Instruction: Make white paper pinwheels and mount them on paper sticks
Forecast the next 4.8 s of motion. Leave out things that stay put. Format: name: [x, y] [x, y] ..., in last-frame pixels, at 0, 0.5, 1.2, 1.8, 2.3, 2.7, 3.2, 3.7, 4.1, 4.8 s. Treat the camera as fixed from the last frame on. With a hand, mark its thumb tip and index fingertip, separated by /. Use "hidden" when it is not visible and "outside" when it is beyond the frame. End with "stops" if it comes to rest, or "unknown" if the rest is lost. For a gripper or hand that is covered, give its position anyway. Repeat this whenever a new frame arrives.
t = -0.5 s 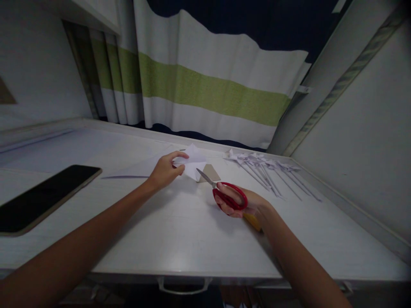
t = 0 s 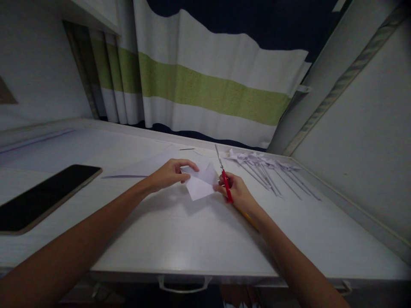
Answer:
white paper pinwheel square: [200, 181] [205, 172] [190, 158] [191, 157] [196, 162] stops
red-handled scissors: [224, 176] [226, 175] [219, 184] [218, 194] [218, 194] [218, 195] [217, 193] stops
left hand: [191, 178]/[199, 173] [203, 180]/[206, 168] [185, 167]/[187, 159] [186, 164]/[188, 155] [189, 168]/[192, 159] stops
right hand: [212, 188]/[219, 184] [217, 181]/[220, 180] [208, 202]/[214, 184] [219, 190]/[212, 210] [219, 188]/[207, 209] [221, 185]/[208, 209] [219, 184]/[209, 208] [217, 183]/[212, 206] [214, 185]/[212, 205] [212, 184]/[214, 203]

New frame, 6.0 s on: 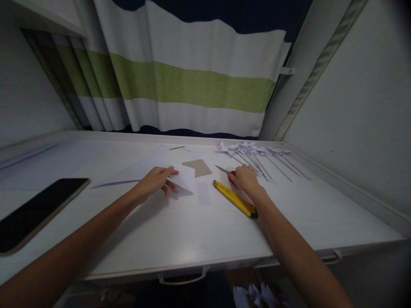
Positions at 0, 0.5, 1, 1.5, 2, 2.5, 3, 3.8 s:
white paper pinwheel square: [184, 178] [189, 196] [191, 203] [191, 205] [193, 206] [193, 203] [195, 196] [195, 197]
left hand: [178, 169]/[180, 175] [180, 198]/[182, 191] [183, 215]/[189, 209] [185, 215]/[187, 204] [184, 215]/[191, 206] [187, 212]/[190, 205] [191, 207]/[191, 202] [190, 208]/[191, 203]
right hand: [230, 174]/[234, 174] [198, 189]/[198, 193] [195, 193]/[195, 193] [196, 201]/[194, 203] [195, 199]/[193, 202] [202, 185]/[202, 188] [199, 193]/[201, 187] [199, 192]/[200, 187]

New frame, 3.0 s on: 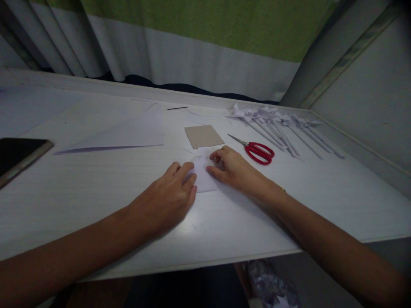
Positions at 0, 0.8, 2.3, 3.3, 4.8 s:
white paper pinwheel square: [203, 172] [203, 172] [198, 175] [195, 176] [197, 171]
left hand: [198, 187]/[197, 179] [198, 189]/[198, 181] [193, 190]/[197, 180] [192, 190]/[197, 182] [191, 178]/[192, 166]
right hand: [208, 168]/[210, 160] [208, 166]/[208, 160] [204, 175]/[199, 177] [199, 179]/[195, 180] [205, 178]/[198, 180]

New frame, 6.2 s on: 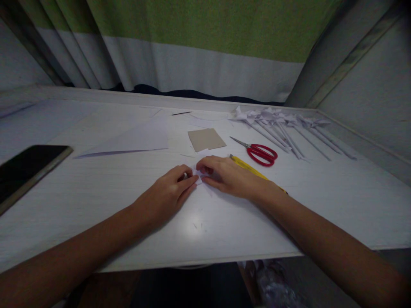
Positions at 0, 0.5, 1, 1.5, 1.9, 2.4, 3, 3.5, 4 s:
left hand: [197, 187]/[202, 180] [196, 187]/[200, 181] [165, 179]/[184, 170] [175, 173]/[191, 173] [184, 178]/[195, 169] [181, 166]/[194, 166] [184, 177]/[194, 181] [192, 180]/[197, 181] [197, 177]/[198, 178]
right hand: [206, 178]/[199, 174] [204, 179]/[198, 180] [204, 180]/[198, 180] [208, 180]/[202, 181] stops

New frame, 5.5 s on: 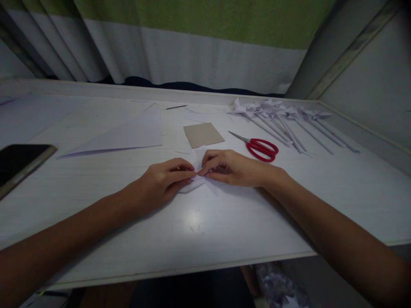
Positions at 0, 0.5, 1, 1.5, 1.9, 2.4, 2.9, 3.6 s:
white paper pinwheel square: [198, 174] [199, 174] [199, 175] [198, 172] [199, 172] [200, 171] [198, 169] [198, 165]
yellow utility knife: hidden hidden hidden hidden hidden [246, 165] [294, 69] [219, 151]
left hand: [189, 179]/[199, 178] [193, 182]/[198, 180] [195, 179]/[198, 180] [193, 187]/[203, 180] [188, 191]/[202, 182] [191, 189]/[201, 182] [188, 189]/[200, 180] [190, 193]/[198, 181]
right hand: [210, 178]/[201, 181] [210, 176]/[199, 177] [207, 177]/[199, 176] [211, 178]/[201, 181] [211, 181]/[202, 185] [251, 174]/[243, 155] [307, 87]/[260, 106] [219, 159]/[221, 159]

